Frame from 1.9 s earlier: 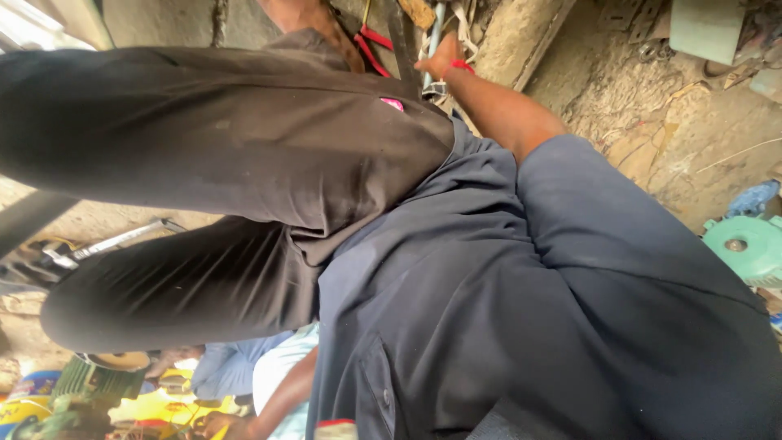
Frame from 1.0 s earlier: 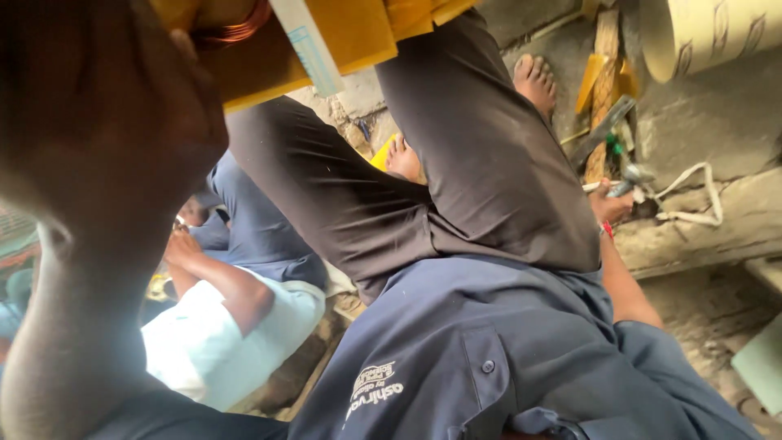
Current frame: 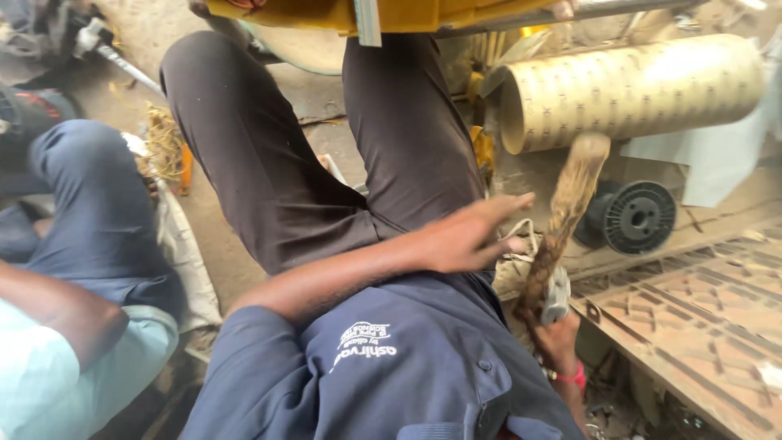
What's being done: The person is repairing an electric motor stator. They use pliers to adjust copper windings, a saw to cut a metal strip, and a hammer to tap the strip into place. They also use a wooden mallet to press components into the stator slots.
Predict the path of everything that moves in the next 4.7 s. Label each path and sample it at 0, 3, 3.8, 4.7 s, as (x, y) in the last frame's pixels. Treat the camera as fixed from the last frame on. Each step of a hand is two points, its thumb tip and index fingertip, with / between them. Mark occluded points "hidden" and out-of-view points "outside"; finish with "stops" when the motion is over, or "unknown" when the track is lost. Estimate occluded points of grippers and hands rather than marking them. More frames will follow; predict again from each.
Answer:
hammer with grey metal handle: (556, 303) (484, 234) (584, 236) (557, 72)
thick wooden stick: (565, 220) (393, 101) (458, 126) (455, 120)
right hand: (514, 301)/(519, 291) (446, 244)/(454, 228) (585, 228)/(586, 197) (507, 57)/(502, 24)

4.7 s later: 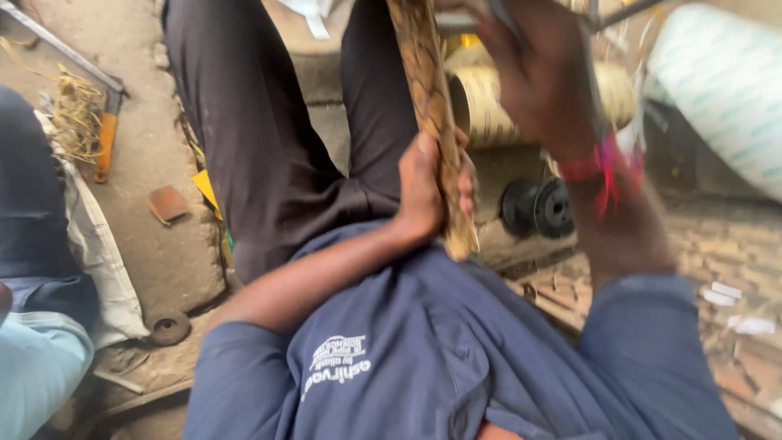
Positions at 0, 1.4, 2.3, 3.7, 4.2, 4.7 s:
hammer with grey metal handle: (550, 49) (660, 116) (488, 99) (458, 192) hidden hidden
thick wooden stick: (433, 104) (397, 125) (395, 133) (446, 180) hidden hidden
narrow off-white insulation strip: hidden hidden hidden outside outside (368, 10)
left hand: (423, 132)/(464, 137) (392, 154)/(423, 170) (394, 164)/(421, 176) outside/(351, 21) outside (385, 117)/(369, 120)
right hand: (510, 33)/(508, 5) (709, 39)/(699, 22) (472, 111)/(479, 67) (448, 163)/(455, 168) unknown

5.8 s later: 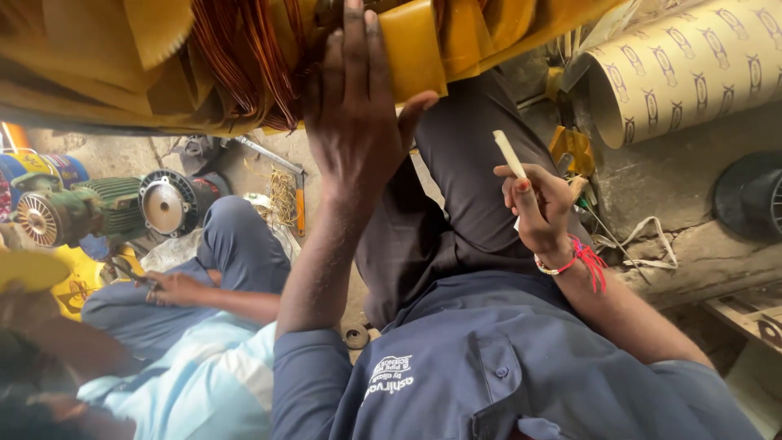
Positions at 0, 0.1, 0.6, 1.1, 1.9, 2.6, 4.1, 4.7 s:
left hand: (434, 88)/(367, 19) (432, 89)/(367, 21) (432, 103)/(364, 26) (434, 97)/(367, 30) (405, 99)/(374, 54) (395, 95)/(347, 38) (415, 73)/(400, 43) (390, 76)/(377, 28)

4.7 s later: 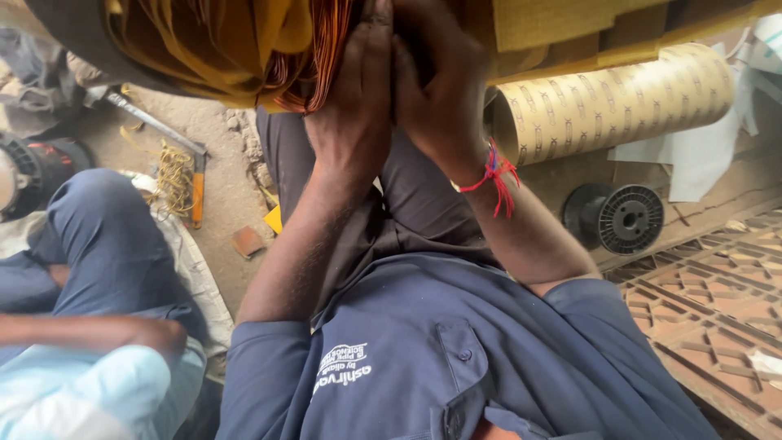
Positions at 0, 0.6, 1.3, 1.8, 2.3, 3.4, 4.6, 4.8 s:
left hand: (375, 62)/(380, 8) (388, 52)/(383, 10) (391, 53)/(383, 12) (374, 77)/(366, 39) (428, 128)/(379, 47) (440, 106)/(381, 22) (440, 89)/(383, 11) (439, 89)/(381, 13)
right hand: (401, 43)/(387, 2) (398, 46)/(398, 12) (410, 48)/(402, 7) (381, 76)/(383, 18) (376, 93)/(381, 45) (351, 69)/(362, 6) (358, 63)/(366, 6) (358, 64)/(365, 11)

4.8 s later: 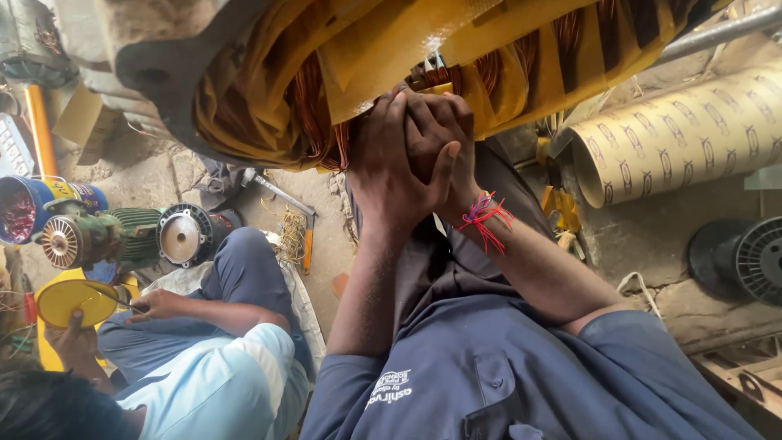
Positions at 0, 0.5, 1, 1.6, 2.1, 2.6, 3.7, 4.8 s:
left hand: (456, 141)/(399, 95) (456, 145)/(400, 97) (459, 147)/(401, 99) (459, 146)/(403, 96) (459, 151)/(404, 102) (461, 156)/(402, 99) (449, 143)/(392, 93) (455, 144)/(392, 102)

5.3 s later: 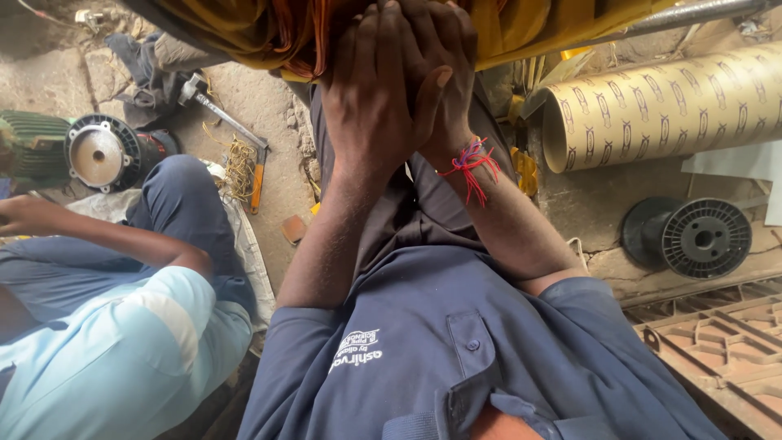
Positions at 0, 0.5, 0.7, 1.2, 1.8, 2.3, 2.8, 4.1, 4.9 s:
right hand: (378, 51)/outside (378, 62)/(386, 11) (381, 61)/(389, 8) (386, 59)/(388, 6) (378, 63)/(389, 16) (380, 55)/(385, 9) (380, 54)/(384, 3) (386, 52)/(390, 0) (385, 48)/outside

